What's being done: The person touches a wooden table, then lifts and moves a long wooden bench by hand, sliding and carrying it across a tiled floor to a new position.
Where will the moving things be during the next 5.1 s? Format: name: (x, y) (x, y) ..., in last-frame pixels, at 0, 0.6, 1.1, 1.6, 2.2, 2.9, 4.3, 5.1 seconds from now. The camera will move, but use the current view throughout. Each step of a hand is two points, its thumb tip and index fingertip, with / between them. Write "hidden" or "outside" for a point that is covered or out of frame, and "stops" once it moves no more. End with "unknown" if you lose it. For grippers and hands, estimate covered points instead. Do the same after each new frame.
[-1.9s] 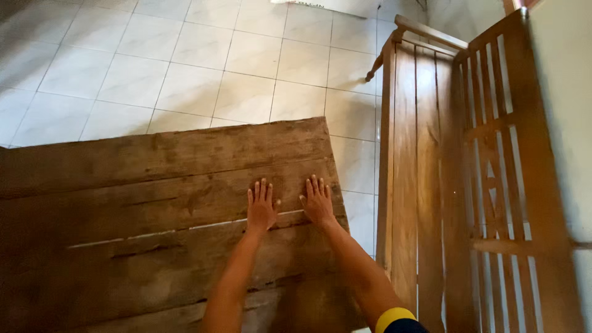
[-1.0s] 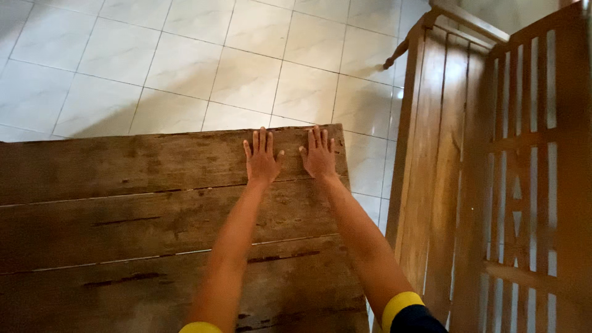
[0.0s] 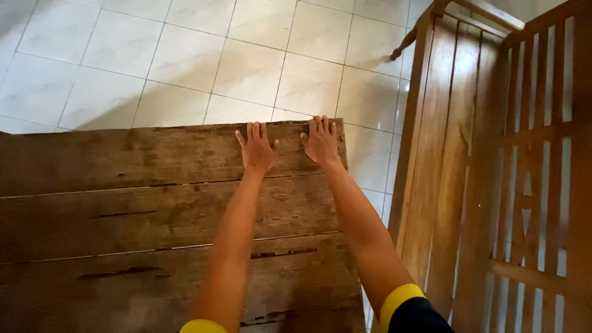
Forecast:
dark wooden plank table: (168, 236) (168, 236) (168, 236) (168, 236) (168, 236) (168, 236) (168, 236) (161, 254)
left hand: (276, 139)/(261, 122) (280, 142)/(262, 125) (281, 150)/(263, 132) (288, 157)/(270, 140) (291, 167)/(272, 148) (292, 168)/(274, 148) (289, 304)/(276, 280) outside/(319, 321)
right hand: (303, 134)/(312, 119) (303, 136)/(315, 121) (307, 142)/(317, 128) (315, 151)/(322, 140) (322, 162)/(325, 146) (318, 171)/(325, 150) (336, 313)/(350, 294) outside/(362, 327)

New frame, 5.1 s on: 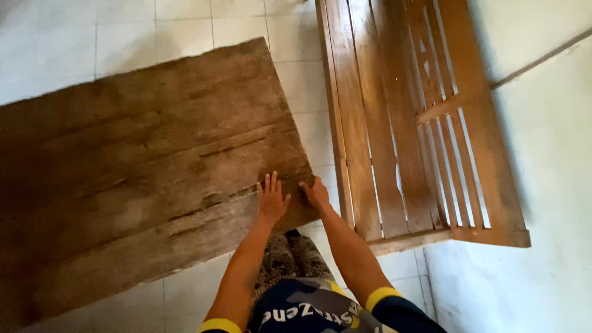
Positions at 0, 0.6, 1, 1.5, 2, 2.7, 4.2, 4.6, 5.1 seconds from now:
dark wooden plank table: (139, 176) (136, 174) (138, 177) (136, 175) (137, 175) (136, 175) (134, 176) (135, 179) (121, 178)
left hand: (289, 195)/(278, 180) (292, 191)/(276, 183) (292, 201)/(277, 189) (290, 212)/(279, 191) (293, 241)/(283, 208) (283, 242)/(284, 214) (283, 243)/(284, 216) (289, 245)/(283, 216) (283, 220)/(281, 203)
right hand: (297, 181)/(313, 174) (300, 183)/(312, 180) (302, 188)/(315, 183) (295, 197)/(313, 182) (294, 203)/(319, 189) (296, 202)/(321, 189) (299, 207)/(322, 196) (299, 207)/(321, 194) (300, 208)/(312, 174)

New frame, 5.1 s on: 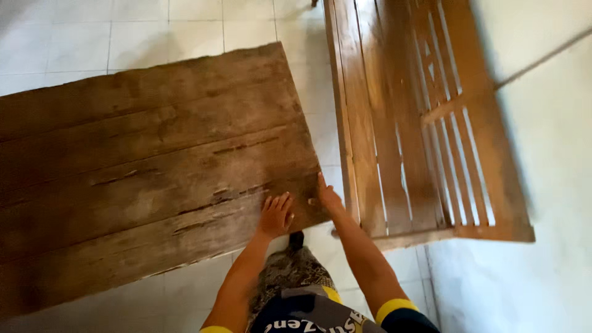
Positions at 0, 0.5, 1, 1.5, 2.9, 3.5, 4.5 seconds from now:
left hand: (293, 213)/(291, 197) (289, 187)/(278, 167) (275, 166)/(265, 150) (254, 137)/(241, 124) (279, 149)/(261, 139) (283, 154)/(265, 142) (266, 110)/(250, 105)
right hand: (309, 202)/(321, 170) (306, 195)/(318, 176) (290, 161)/(298, 142) (282, 131)/(290, 114) (288, 124)/(285, 109) (289, 125)/(286, 108) (269, 79)/(264, 64)

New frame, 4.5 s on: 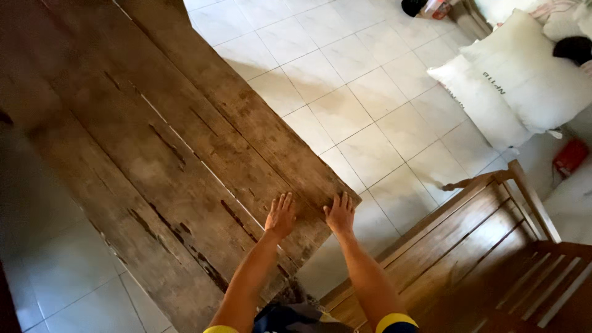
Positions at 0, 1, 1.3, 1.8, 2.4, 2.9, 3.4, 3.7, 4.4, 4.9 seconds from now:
dark wooden plank table: (157, 143) (157, 143) (157, 143) (192, 143) (191, 141) (193, 144) (198, 146) (202, 145) (200, 147) (188, 144)
left hand: (295, 217)/(293, 200) (323, 192)/(326, 173) (333, 184)/(336, 167) (333, 188)/(333, 174) (332, 188)/(331, 174) (334, 189)/(333, 175) (336, 186)/(333, 174) (334, 198)/(341, 181) (338, 197)/(335, 184) (332, 208)/(326, 190)
right hand: (324, 205)/(337, 192) (336, 194)/(354, 180) (338, 190)/(357, 182) (333, 194)/(349, 190) (333, 192)/(348, 191) (333, 191)/(348, 190) (335, 196)/(349, 188) (335, 195)/(347, 190) (341, 195)/(345, 197) (332, 199)/(336, 204)

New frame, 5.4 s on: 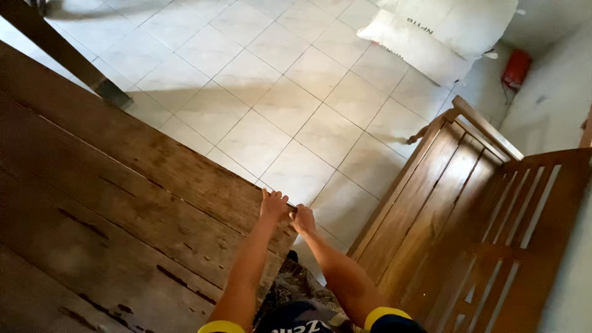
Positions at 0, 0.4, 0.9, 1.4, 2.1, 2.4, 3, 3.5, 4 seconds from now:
dark wooden plank table: (111, 208) (111, 212) (107, 218) (102, 220) stops
left hand: (286, 209)/(284, 196) (284, 220)/(282, 205) (289, 224)/(282, 210) (288, 228)/(283, 211) (284, 237)/(285, 212) stops
right hand: (290, 210)/(297, 213) (289, 216)/(296, 215) (289, 223)/(295, 224) (288, 226)/(299, 221) (290, 223)/(296, 216) (290, 223)/(300, 213) (289, 223)/(299, 215) (287, 226)/(297, 216) (289, 228)/(298, 218)

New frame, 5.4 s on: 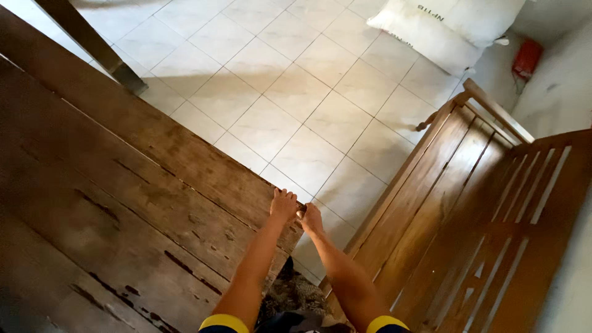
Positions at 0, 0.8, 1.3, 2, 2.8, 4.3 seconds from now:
dark wooden plank table: (118, 194) (112, 206) (110, 204) (106, 206) (106, 206) (127, 209)
left hand: (298, 207)/(293, 195) (293, 219)/(291, 201) (294, 222)/(291, 204) (290, 229)/(288, 207) (278, 234)/(283, 211) (297, 222)/(297, 203)
right hand: (297, 208)/(302, 207) (296, 216)/(302, 215) (295, 217)/(302, 213) (292, 222)/(308, 207) (293, 225)/(302, 217) (294, 230)/(305, 210)

